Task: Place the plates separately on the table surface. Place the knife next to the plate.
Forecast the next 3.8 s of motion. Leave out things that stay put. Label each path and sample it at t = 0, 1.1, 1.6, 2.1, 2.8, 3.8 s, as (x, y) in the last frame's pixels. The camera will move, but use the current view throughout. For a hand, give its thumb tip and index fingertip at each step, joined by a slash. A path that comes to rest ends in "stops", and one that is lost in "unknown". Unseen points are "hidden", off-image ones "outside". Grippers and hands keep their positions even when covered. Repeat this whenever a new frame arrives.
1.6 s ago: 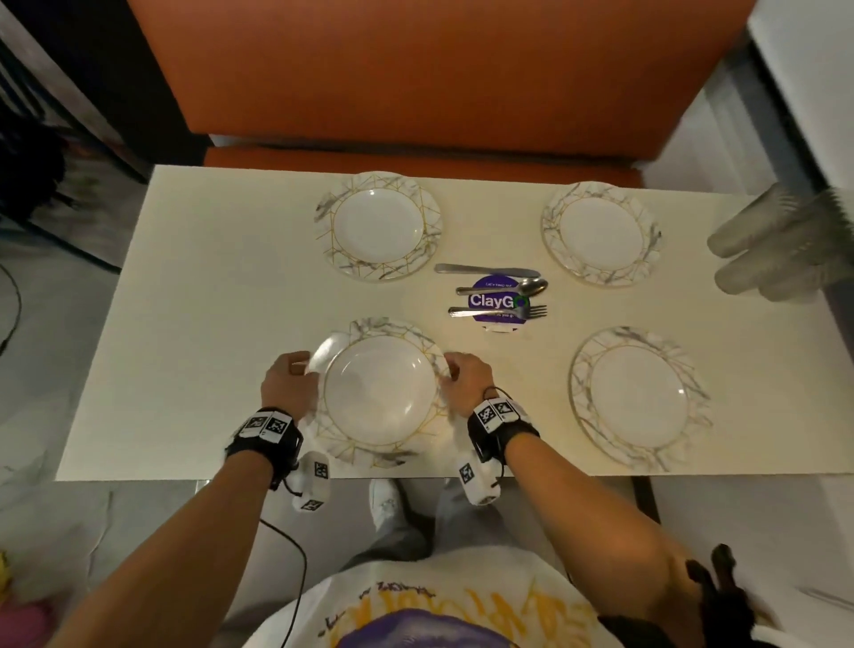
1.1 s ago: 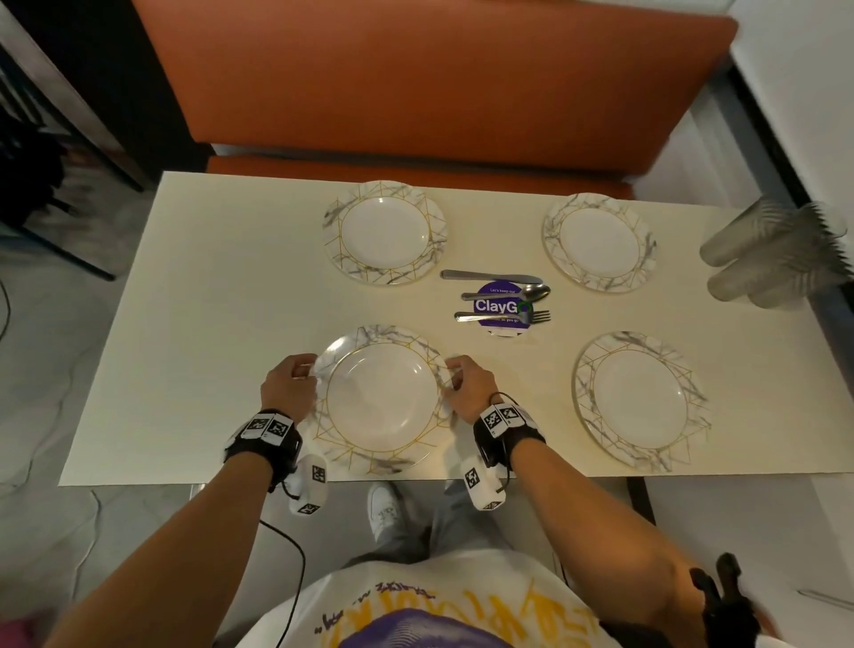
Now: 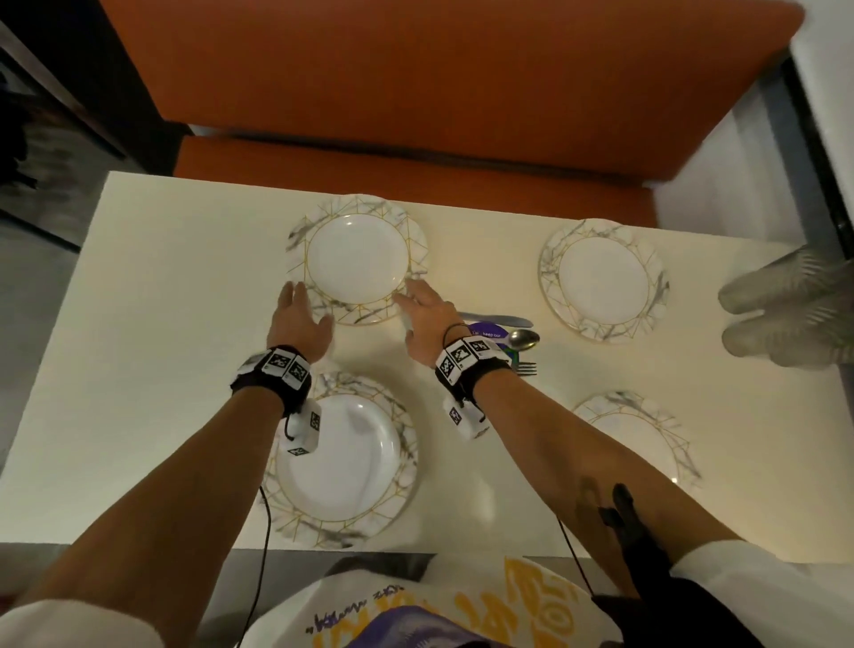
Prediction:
silver table knife: (488, 319) (488, 319) (469, 316) (467, 317) (474, 313) (392, 396)
left hand: (327, 315)/(298, 286) (400, 337)/(408, 330) (428, 320)/(437, 318) (429, 321)/(438, 316) (457, 325)/(465, 337) (395, 405)/(400, 406)
right hand: (416, 335)/(399, 293) (512, 329)/(510, 311) (502, 325)/(502, 313) (505, 329)/(497, 314) (492, 302)/(486, 284) (452, 401)/(454, 420)

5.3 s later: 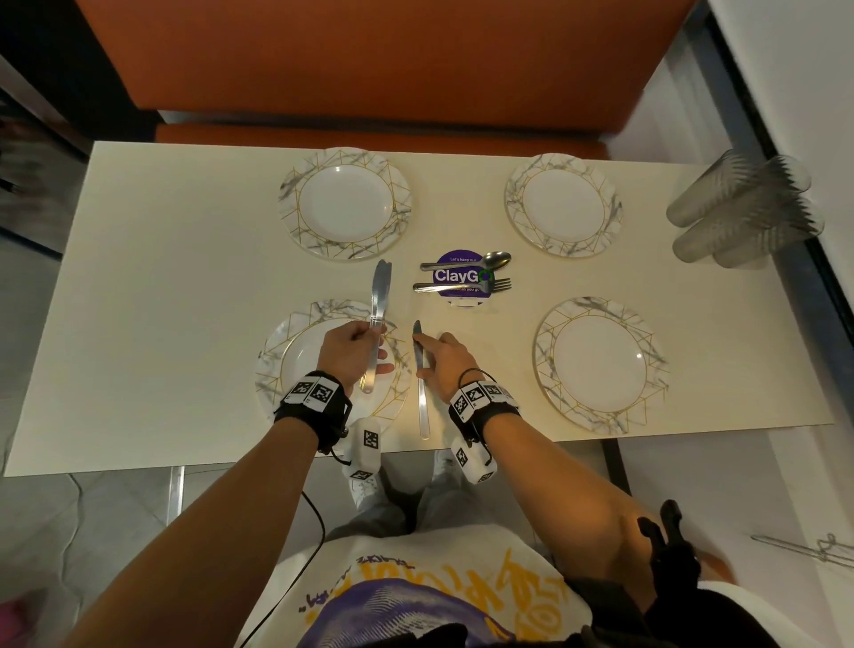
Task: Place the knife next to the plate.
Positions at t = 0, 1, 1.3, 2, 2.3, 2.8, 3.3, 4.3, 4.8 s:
silver table knife: hidden (530, 295) (614, 301) (695, 362) (690, 371) (684, 373) (682, 370) hidden hidden
silver table knife: (375, 325) (514, 284) (594, 292) (621, 325) (623, 327) (621, 324) (620, 322) (572, 235) (534, 207)
left hand: (381, 329)/(384, 336) (520, 302)/(518, 312) (591, 304)/(599, 311) (623, 329)/(627, 336) (623, 331)/(629, 336) (621, 330)/(628, 334) (616, 328)/(626, 331) (544, 250)/(535, 241) (524, 197)/(519, 185)
right hand: (419, 372)/(416, 333) (522, 294)/(525, 296) (605, 291)/(602, 296) (688, 357)/(681, 355) (676, 363)/(682, 365) (672, 376)/(666, 342) (669, 370)/(664, 337) (606, 218)/(605, 220) (556, 239)/(551, 241)

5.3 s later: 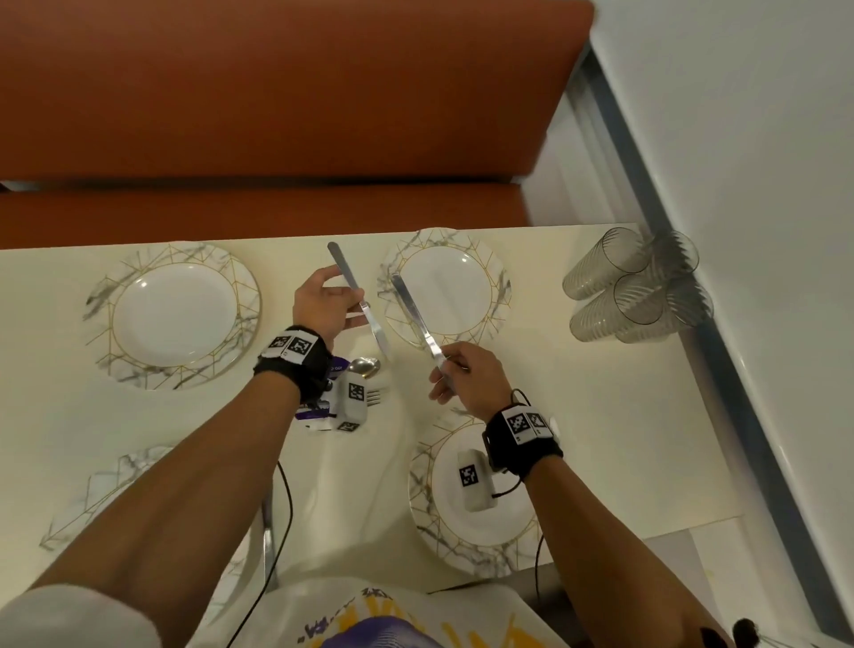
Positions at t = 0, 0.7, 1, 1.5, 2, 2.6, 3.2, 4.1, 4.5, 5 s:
silver table knife: (423, 331) (460, 334) (457, 333) (456, 335) (437, 336) (345, 381) (93, 352) (73, 331) (72, 327) (70, 324)
left hand: (360, 294)/(347, 272) (364, 290)/(350, 283) (367, 318)/(361, 286) (370, 305)/(362, 274) (353, 308)/(357, 301) (334, 383)/(340, 369) (83, 353)/(89, 342) (65, 344)/(76, 310) (69, 340)/(73, 306) (67, 337)/(71, 304)
right hand: (443, 361)/(437, 362) (483, 370)/(469, 364) (480, 369)/(467, 364) (480, 373)/(467, 366) (462, 374)/(449, 369) (361, 421)/(355, 416) (269, 436)/(252, 437) (271, 446)/(249, 446) stops

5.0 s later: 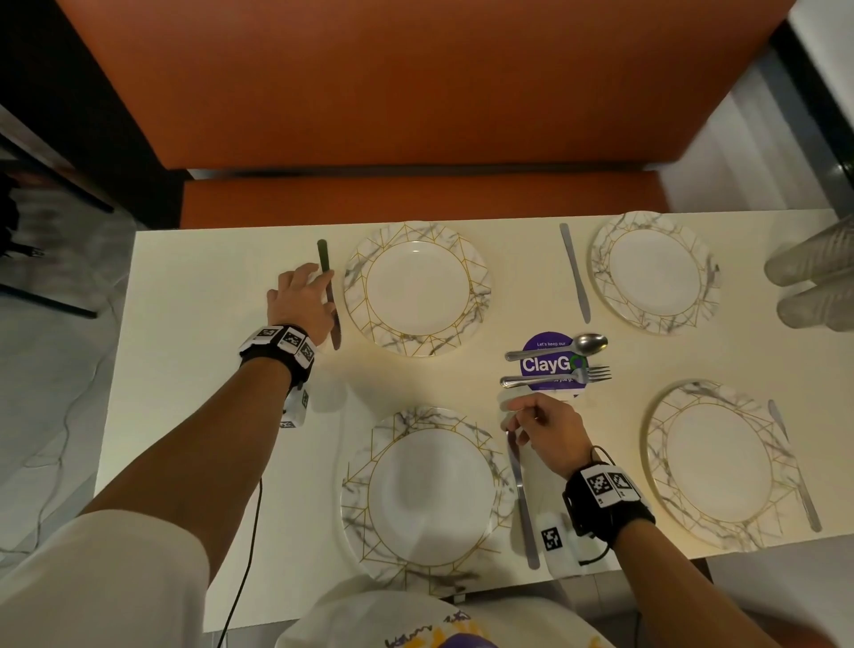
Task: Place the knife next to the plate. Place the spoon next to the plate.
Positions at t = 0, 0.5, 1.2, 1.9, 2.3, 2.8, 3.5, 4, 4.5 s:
silver spoon: hidden hidden hidden hidden hidden hidden (623, 328) (569, 425) (551, 489)
silver spoon: (560, 350) (560, 350) (548, 349) (562, 334) (573, 312) (581, 317) (566, 326) (494, 366) (480, 386)
left hand: (329, 305)/(327, 276) (327, 306)/(328, 275) (451, 311)/(457, 295) (567, 332)/(570, 323) (590, 322)/(605, 326) (607, 329)/(619, 333) (618, 334)/(607, 337) (515, 390)/(528, 382) (491, 425)/(508, 415)
right hand: (526, 412)/(509, 411) (524, 412)/(509, 411) (590, 354)/(581, 350) (610, 326)/(601, 319) (636, 288)/(630, 277) (634, 290)/(628, 281) (612, 307)/(614, 321) (561, 410)/(561, 415) (538, 478)/(548, 476)

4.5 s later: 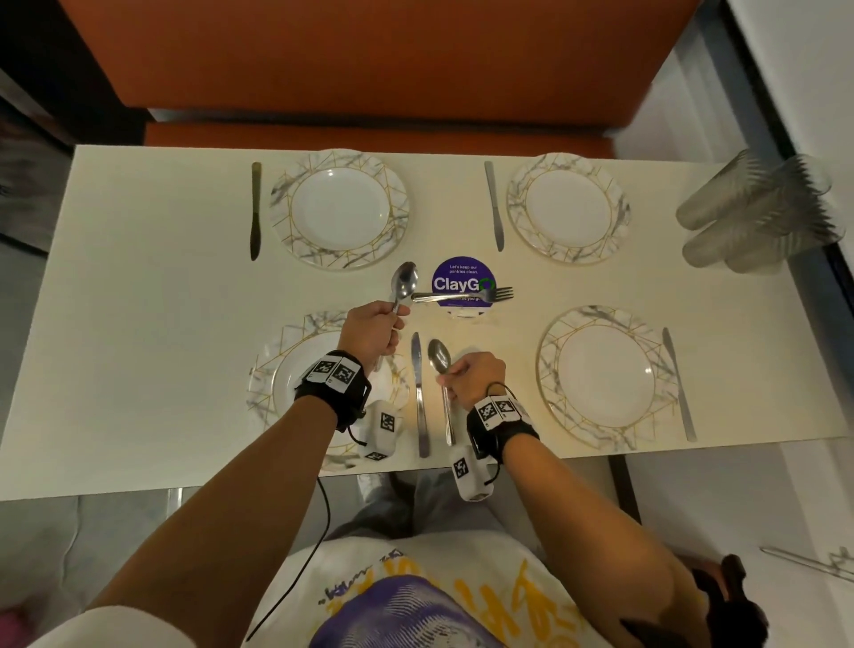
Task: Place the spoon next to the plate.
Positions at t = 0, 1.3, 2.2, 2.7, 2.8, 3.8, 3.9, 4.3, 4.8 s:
silver spoon: hidden hidden (718, 333) (709, 381) (704, 381) hidden hidden hidden (702, 377)
silver spoon: (396, 305) (447, 314) (645, 333) (630, 334) (629, 334) (645, 319) (651, 311) (627, 279) (553, 216)
left hand: (388, 324)/(405, 317) (451, 315)/(451, 317) (650, 335)/(647, 338) (633, 334)/(640, 338) (632, 334)/(637, 337) (634, 321)/(648, 329) (640, 314)/(654, 322) (615, 294)/(618, 293) (540, 196)/(524, 187)
right hand: (435, 381)/(444, 379) (475, 308)/(474, 310) (718, 322)/(709, 327) (707, 373)/(700, 376) (706, 377)/(699, 380) (698, 320)/(692, 323) (689, 293)/(684, 292) (648, 251)/(641, 252) (558, 244)/(560, 234)

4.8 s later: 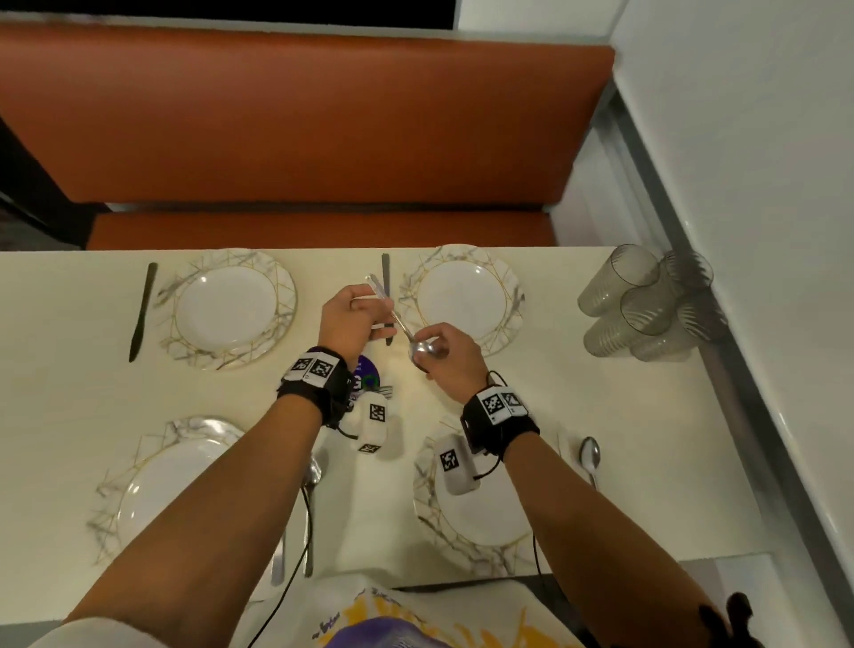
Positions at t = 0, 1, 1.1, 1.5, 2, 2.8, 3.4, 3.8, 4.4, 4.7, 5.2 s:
silver spoon: (404, 325) (402, 314) (405, 319) (414, 323) (414, 329) (405, 323) (301, 353) (158, 334) (101, 301) stops
left hand: (389, 305)/(378, 294) (370, 293)/(372, 286) (365, 290)/(365, 285) (363, 293)/(362, 293) (365, 286)/(363, 292) (370, 303)/(371, 311) (308, 367)/(313, 362) (172, 347)/(176, 345) (109, 316)/(113, 315) (109, 313)/(111, 316) (101, 319)/(108, 318)
right hand: (413, 351)/(417, 340) (421, 351)/(420, 343) (426, 356)/(425, 348) (436, 362)/(433, 354) (437, 368)/(434, 360) (425, 359)/(424, 348) (329, 386)/(323, 372) (302, 399)/(285, 391) stops

